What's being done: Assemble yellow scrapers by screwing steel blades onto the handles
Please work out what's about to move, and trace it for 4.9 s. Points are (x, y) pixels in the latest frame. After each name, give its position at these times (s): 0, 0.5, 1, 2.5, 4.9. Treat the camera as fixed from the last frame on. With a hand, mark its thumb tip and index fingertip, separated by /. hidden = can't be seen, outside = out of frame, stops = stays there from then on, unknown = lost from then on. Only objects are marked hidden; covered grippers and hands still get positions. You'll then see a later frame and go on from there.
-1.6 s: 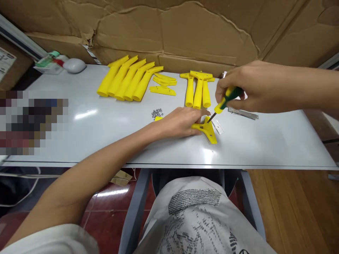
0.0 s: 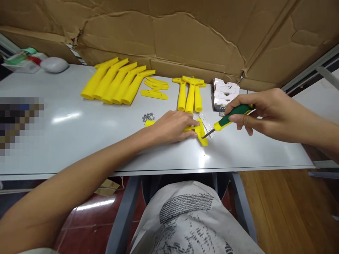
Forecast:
green and yellow screwdriver: (229, 119) (227, 120) (225, 123) (220, 124) (221, 127)
yellow scraper handle: (186, 128) (186, 129) (186, 129) (165, 104) (94, 76)
left hand: (194, 133)/(194, 130) (194, 134)/(194, 131) (195, 134)/(195, 129) (180, 108)/(173, 99) (127, 74)/(107, 70)
right hand: (224, 118)/(224, 119) (223, 120)/(223, 121) (224, 125)/(221, 125) (211, 113)/(211, 111) (213, 116)/(210, 113)

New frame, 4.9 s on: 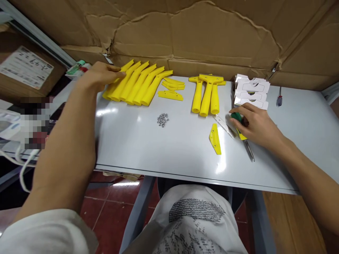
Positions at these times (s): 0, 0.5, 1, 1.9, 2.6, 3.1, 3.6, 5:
yellow scraper handle: (114, 82) (118, 81) (121, 82) stops
yellow clamp plate: (215, 139) (215, 139) (215, 130) (217, 133) (214, 135) (214, 136) (215, 136) (224, 132)
small dark screwdriver: (279, 98) (279, 98) (279, 98) (279, 98) (279, 98) (279, 98) (279, 98) (286, 96)
left hand: (146, 76)/(132, 73) (134, 67)/(127, 74) (114, 49)/(116, 53) (211, 132)/(209, 134) (205, 132)/(209, 128) (207, 133)/(206, 131) (203, 133)/(207, 133) (214, 135)/(210, 136)
right hand: (233, 119)/(229, 115) (220, 131)/(221, 124) (221, 136)/(215, 131) (222, 135)/(213, 125) (220, 138)/(211, 123) (220, 137)/(211, 123) (221, 136)/(211, 124) (277, 97)/(286, 89)

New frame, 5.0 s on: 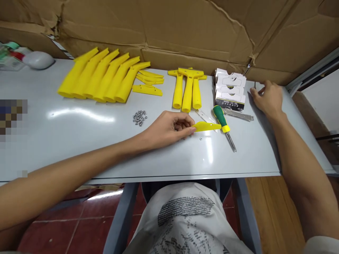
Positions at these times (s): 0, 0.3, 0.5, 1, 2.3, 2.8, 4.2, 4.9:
yellow clamp plate: (207, 126) (203, 128) (203, 126) (200, 122) (201, 130) stops
small dark screwdriver: (260, 90) (276, 69) (216, 115) (209, 129) (223, 128) (222, 128) stops
right hand: (253, 91)/(260, 84) (270, 77)/(263, 71) (226, 113)/(217, 115) (211, 131)/(212, 140) (217, 128)/(224, 134) (213, 128)/(225, 134) stops

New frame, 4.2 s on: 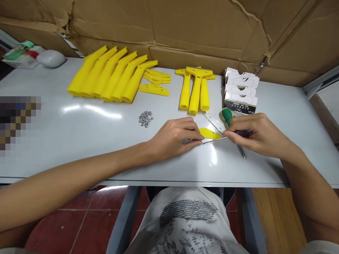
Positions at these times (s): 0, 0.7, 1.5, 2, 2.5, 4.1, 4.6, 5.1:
yellow clamp plate: (210, 134) (210, 134) (210, 134) (210, 134) (202, 134) (154, 96) stops
steel scraper blade: (215, 123) (215, 123) (215, 123) (215, 123) (215, 123) (210, 120) (224, 119) (242, 115)
small dark screwdriver: (229, 136) (229, 134) (275, 94) (282, 94) (277, 98) stops
left hand: (203, 140)/(203, 142) (201, 140)/(203, 141) (148, 109)/(149, 111) (119, 53)/(109, 57) unknown
right hand: (224, 133)/(234, 142) (222, 134)/(234, 141) (274, 88)/(266, 95) (280, 99)/(277, 94) (210, 136)/(208, 133) (218, 114)/(218, 115) (232, 124)/(228, 124) (248, 117)/(245, 114)

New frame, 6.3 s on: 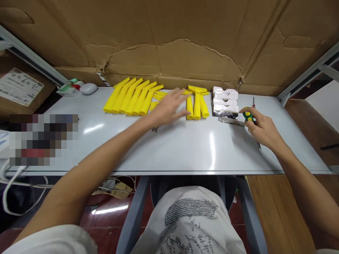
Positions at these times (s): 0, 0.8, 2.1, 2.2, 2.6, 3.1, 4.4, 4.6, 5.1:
green and yellow screwdriver: (252, 123) (222, 108) (219, 104) (216, 105) (217, 104) (215, 109) (212, 103) (212, 102) (216, 105)
yellow scraper with blade: (190, 106) (189, 105) (191, 132) (191, 132) (190, 133) (191, 134) (197, 133) stops
left hand: (189, 109)/(187, 96) (190, 104)/(188, 94) (174, 131)/(191, 128) (174, 132)/(190, 129) (175, 134)/(192, 129) (177, 135)/(190, 131) (194, 137)/(193, 129) stops
right hand: (248, 122)/(238, 113) (222, 117)/(214, 115) (211, 107)/(220, 92) (210, 108)/(219, 93) (210, 106)/(220, 91) (206, 107)/(216, 103) unknown

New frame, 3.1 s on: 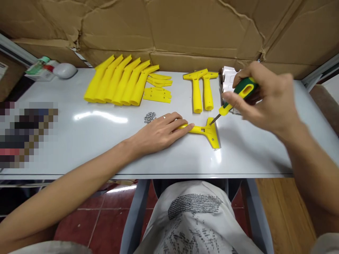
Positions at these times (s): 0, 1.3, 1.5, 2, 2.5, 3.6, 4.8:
green and yellow screwdriver: (235, 98) (228, 89) (227, 87) (235, 91) (235, 95) (252, 117) (248, 118)
yellow scraper with blade: (197, 130) (203, 128) stops
left hand: (179, 130)/(195, 125) (200, 133)/(198, 122) stops

